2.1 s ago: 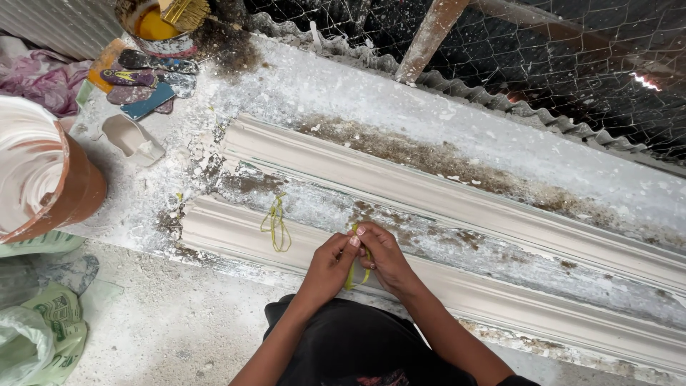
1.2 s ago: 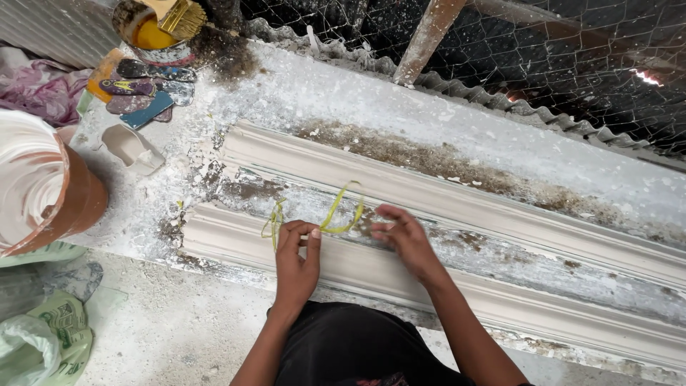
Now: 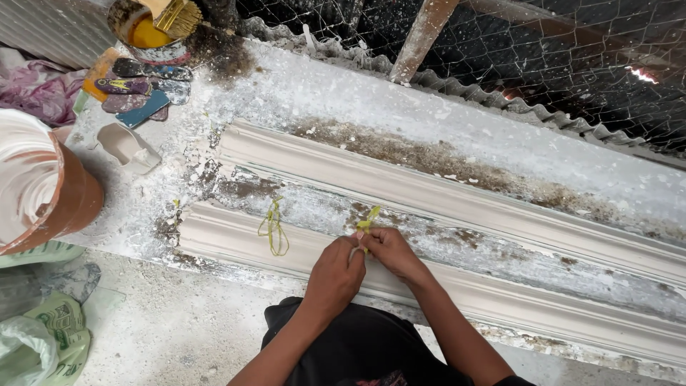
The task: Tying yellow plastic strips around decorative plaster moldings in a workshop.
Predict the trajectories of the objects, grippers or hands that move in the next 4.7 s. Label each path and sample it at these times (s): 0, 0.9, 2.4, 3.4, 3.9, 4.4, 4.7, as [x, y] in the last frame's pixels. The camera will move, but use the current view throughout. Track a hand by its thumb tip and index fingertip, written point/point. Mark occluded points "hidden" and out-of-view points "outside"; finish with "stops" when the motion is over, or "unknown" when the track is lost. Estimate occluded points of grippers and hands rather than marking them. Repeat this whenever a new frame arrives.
yellow plastic strip: [366, 224] [374, 274] [374, 242] [353, 230] [343, 244] [353, 239] [352, 238]
left hand: [359, 260]/[357, 253] [374, 289]/[382, 285] [366, 244]/[370, 238] [348, 230]/[353, 233] [358, 229]/[359, 228] [360, 237]/[359, 232] [362, 233]/[362, 225]
right hand: [359, 236]/[354, 242] [382, 279]/[380, 281] [374, 244]/[385, 241] [358, 237]/[356, 228] [362, 231]/[359, 230] [369, 227]/[366, 226] [369, 227]/[368, 226]

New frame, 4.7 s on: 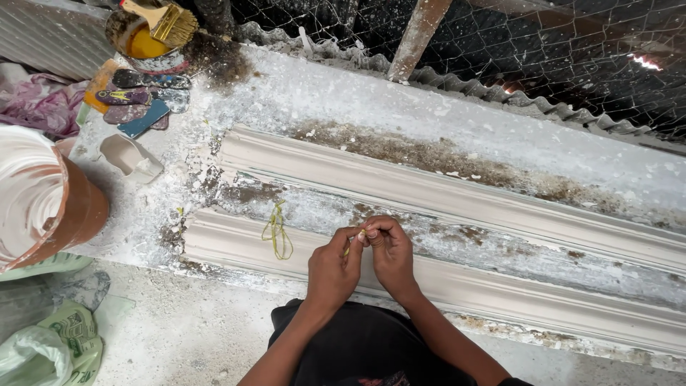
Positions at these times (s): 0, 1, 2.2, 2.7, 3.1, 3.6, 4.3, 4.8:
yellow plastic strip: [353, 242] [367, 238] [365, 230] [345, 243] [378, 248] [360, 241] [367, 245] [356, 227]
left hand: [362, 238]/[361, 230] [356, 235]/[362, 235] [344, 249]/[361, 238] [335, 227]/[335, 221] [351, 254]/[376, 265] [359, 244]/[349, 251] [355, 270]/[367, 275] [319, 231]/[336, 232]
right hand: [369, 231]/[368, 230] [376, 236]/[369, 234] [398, 219]/[377, 218] [368, 259]/[378, 258] [401, 222]/[401, 228] [382, 239]/[385, 243] [384, 230]/[385, 235] [390, 222]/[390, 228]

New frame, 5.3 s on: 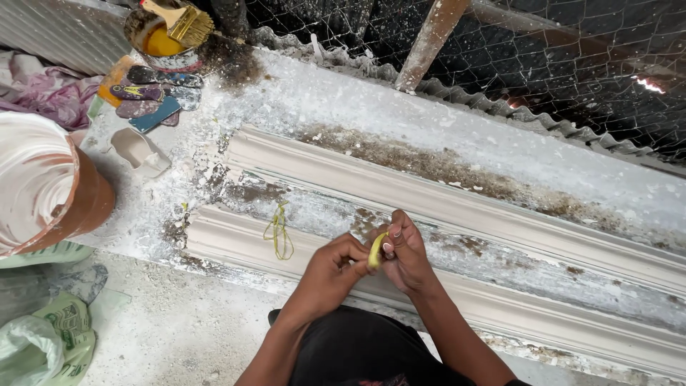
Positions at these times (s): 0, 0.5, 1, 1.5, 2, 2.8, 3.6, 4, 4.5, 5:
yellow plastic strip: [375, 250] [335, 244] [349, 241] [293, 256] [288, 244] [284, 248] [280, 252] [299, 237] [357, 233] [458, 244]
yellow plastic strip: [280, 232] [280, 232] [280, 232] [280, 232] [280, 232] [278, 234] [280, 236] [295, 232] [361, 230] [457, 245]
left hand: [372, 267]/[372, 269] [315, 218]/[304, 206] [350, 262]/[347, 268] [270, 246]/[263, 239] [278, 242]/[268, 235] [266, 240]/[268, 243] [267, 245]/[264, 247] [284, 236]/[279, 229] [352, 241]/[355, 220] [454, 255]/[464, 229]
right hand: [396, 229]/[393, 231] [363, 256]/[371, 254] [368, 228]/[367, 234] [312, 254]/[317, 252] [305, 235]/[307, 232] [300, 241]/[302, 237] [292, 255]/[293, 251] [319, 232]/[321, 232] [359, 248]/[370, 207] [456, 256]/[468, 213]

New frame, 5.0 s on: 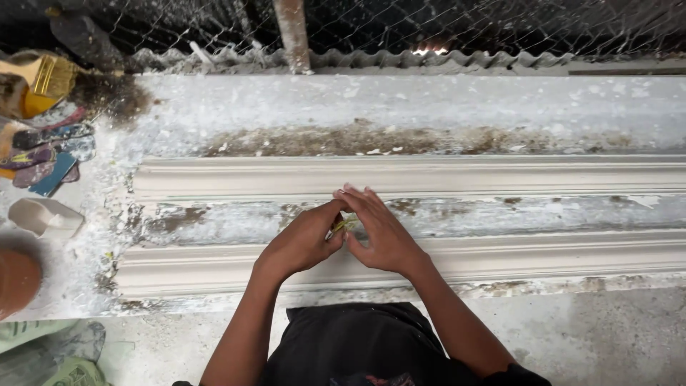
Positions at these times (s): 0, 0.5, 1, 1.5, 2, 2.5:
yellow plastic strip: [343, 224] [447, 195] [510, 201] [457, 194] [429, 208] [423, 186]
yellow plastic strip: [345, 224] [459, 197] [519, 201] [464, 197] [434, 210] [428, 187]
left hand: [341, 236]/[347, 207] [444, 200]/[441, 171] [523, 213]/[533, 184] [452, 189]/[450, 171] [420, 198]/[418, 185] [412, 173]/[403, 157]
right hand: [348, 236]/[340, 191] [451, 226]/[449, 214] [500, 222]/[493, 186] [464, 201]/[468, 204] [434, 217]/[424, 215] [433, 200]/[429, 204]

